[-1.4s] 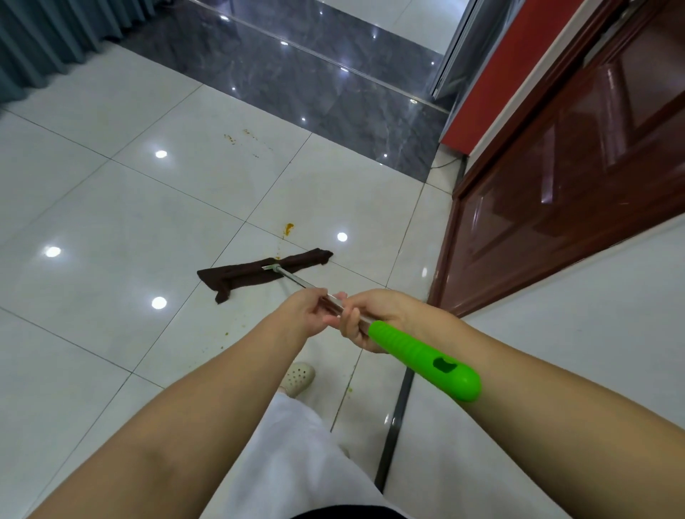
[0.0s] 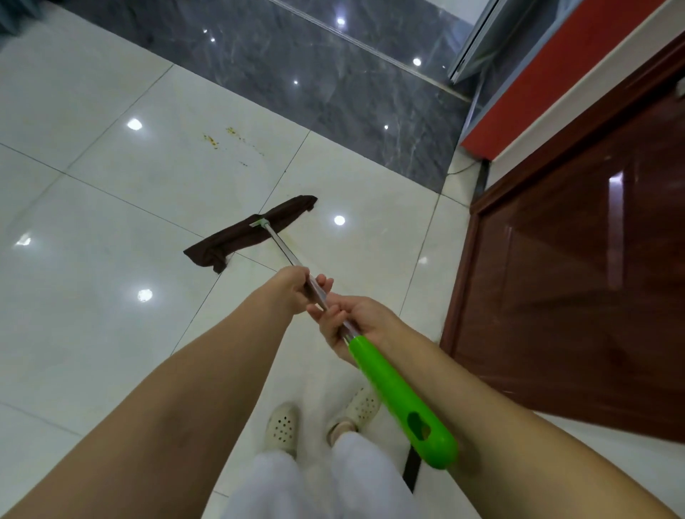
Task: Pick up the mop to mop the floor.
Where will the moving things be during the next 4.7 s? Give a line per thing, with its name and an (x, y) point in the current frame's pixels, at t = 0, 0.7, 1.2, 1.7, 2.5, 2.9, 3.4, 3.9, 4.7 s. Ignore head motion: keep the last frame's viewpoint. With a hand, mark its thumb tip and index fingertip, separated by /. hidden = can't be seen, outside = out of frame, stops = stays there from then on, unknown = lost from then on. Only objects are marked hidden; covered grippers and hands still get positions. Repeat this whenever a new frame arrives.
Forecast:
mop with green grip and brown cloth: (305, 278) (451, 183) (392, 133) (353, 76) (432, 48) (471, 68) (486, 73) (417, 71) (469, 1)
left hand: (310, 270)/(317, 275) (383, 235)/(395, 243) (370, 146)/(370, 154) (340, 98)/(342, 104) (405, 78)/(411, 73) (439, 95)/(440, 97) (457, 95)/(465, 89) (401, 87)/(409, 77) (449, 21)/(456, 12)
right hand: (321, 304)/(319, 280) (467, 192)/(481, 192) (431, 108)/(435, 100) (391, 49)/(401, 38) (469, 13)/(484, 1) (513, 35)/(528, 23) (527, 38)/(535, 31) (437, 52)/(426, 51) outside

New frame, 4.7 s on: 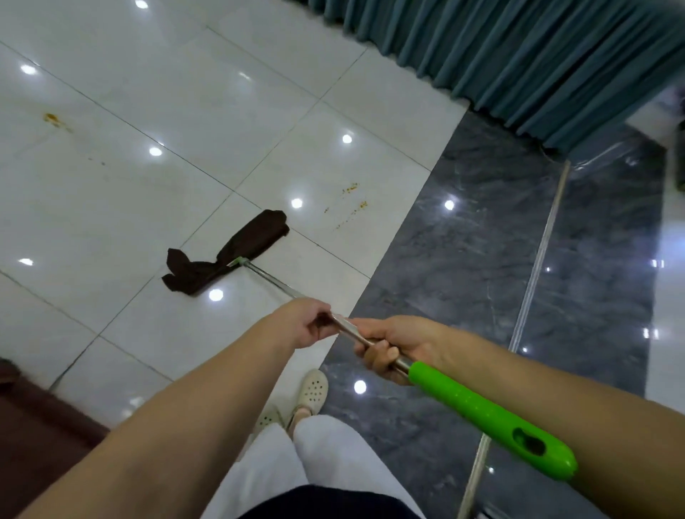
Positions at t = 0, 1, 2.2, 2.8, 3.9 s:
mop with green grip and brown cloth: (317, 309) (328, 280) (487, 233) (513, 244) (523, 197)
left hand: (329, 311)/(334, 316) (324, 282)/(332, 283) (484, 243)/(496, 248) (507, 252)/(519, 256) (513, 204)/(520, 204)
right hand: (346, 330)/(346, 329) (360, 299)/(346, 282) (529, 263)/(506, 251) (555, 265)/(549, 252) (543, 205)/(556, 205)

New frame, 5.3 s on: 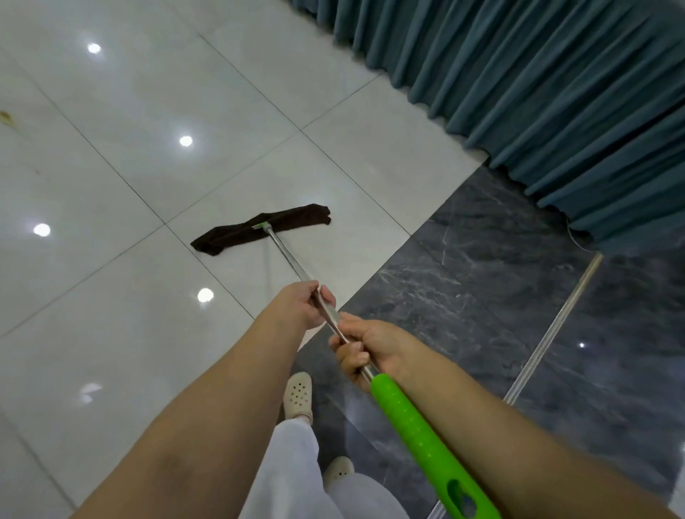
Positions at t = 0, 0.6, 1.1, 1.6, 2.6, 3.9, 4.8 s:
mop with green grip and brown cloth: (310, 287) (321, 277) (461, 398) (512, 450) (169, 416) (471, 289) (127, 295)
left hand: (320, 283)/(323, 288) (329, 282)/(330, 286) (466, 392)/(460, 394) (514, 435)/(536, 452) (184, 391)/(187, 398) (466, 285)/(477, 286) (155, 282)/(162, 282)
right hand: (333, 328)/(332, 320) (355, 323)/(345, 305) (537, 465)/(523, 443) outside/(569, 497) (203, 459)/(180, 435) (536, 322)/(535, 312) (136, 308)/(121, 303)

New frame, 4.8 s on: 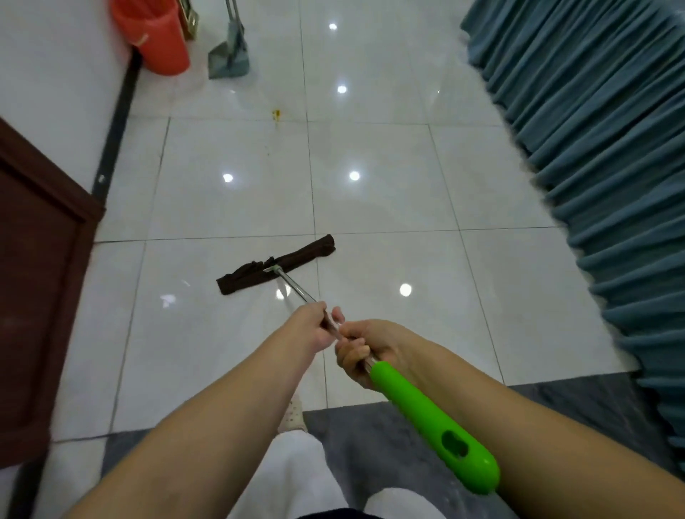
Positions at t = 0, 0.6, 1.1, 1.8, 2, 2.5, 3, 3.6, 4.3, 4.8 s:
mop with green grip and brown cloth: (320, 310) (260, 203) (258, 112) (226, 20) (220, 9) (224, 13) (219, 52) (196, 42) outside outside
left hand: (327, 305)/(332, 308) (274, 213)/(277, 214) (270, 125)/(273, 133) (241, 45)/(238, 43) (234, 32)/(233, 32) (240, 40)/(238, 38) (240, 81)/(238, 79) (221, 70)/(219, 71) (223, 8)/(224, 12) outside
right hand: (335, 333)/(336, 327) (256, 205)/(258, 188) (252, 98)/(256, 91) (216, 2)/outside outside outside (205, 29)/(204, 20) (181, 15)/(186, 13) outside outside

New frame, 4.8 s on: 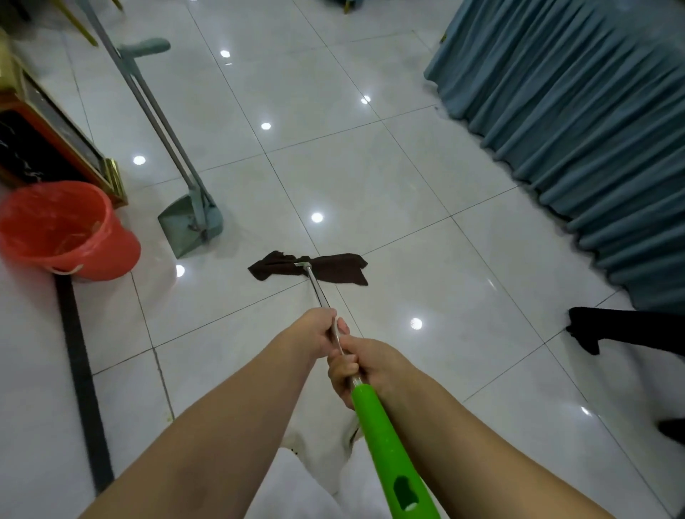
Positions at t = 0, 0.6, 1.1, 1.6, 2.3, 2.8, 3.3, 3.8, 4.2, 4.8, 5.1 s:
mop with green grip and brown cloth: (327, 317) (373, 225) (403, 233) (404, 309) (463, 438) (444, 371) (421, 257) (380, 173) (337, 106) (343, 68) (356, 66)
left hand: (336, 314)/(342, 319) (371, 232)/(376, 232) (402, 243)/(402, 249) (403, 306)/(396, 311) (453, 415)/(460, 430) (437, 359)/(445, 366) (419, 264)/(422, 265) (378, 183)/(383, 181) (341, 123)/(345, 117) (337, 81)/(345, 74) (347, 81)/(355, 72)
right hand: (331, 331)/(331, 327) (392, 232)/(394, 222) (438, 246)/(441, 242) (436, 342)/(435, 331) (484, 476)/(507, 487) (463, 402)/(466, 385) (451, 279)/(443, 264) (405, 182)/(394, 170) (361, 104)/(354, 92) (365, 53)/(353, 51) (381, 49)/(375, 53)

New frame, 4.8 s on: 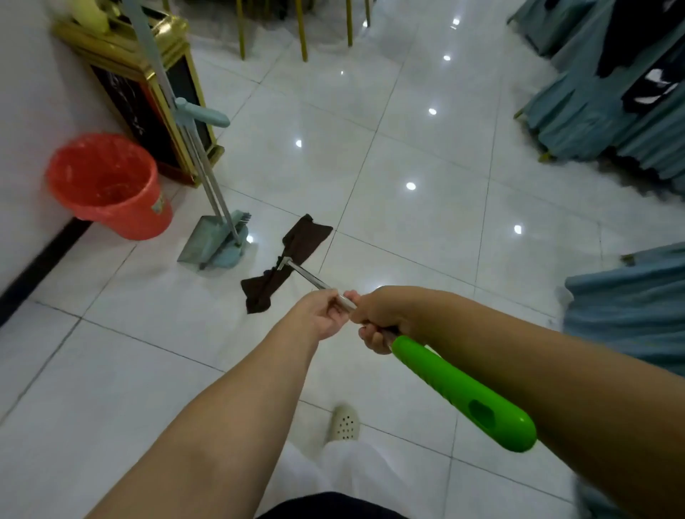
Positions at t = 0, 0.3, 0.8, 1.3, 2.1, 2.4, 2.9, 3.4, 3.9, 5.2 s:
mop with green grip and brown cloth: (335, 296) (350, 308) (292, 390) outside outside outside outside outside outside outside
left hand: (337, 293)/(348, 295) (348, 302)/(360, 304) (297, 368)/(309, 371) (215, 479)/(222, 484) outside outside (66, 474)/(58, 489) outside outside outside
right hand: (356, 315)/(343, 300) (382, 328)/(368, 327) (333, 416)/(316, 408) outside outside outside outside outside outside unknown

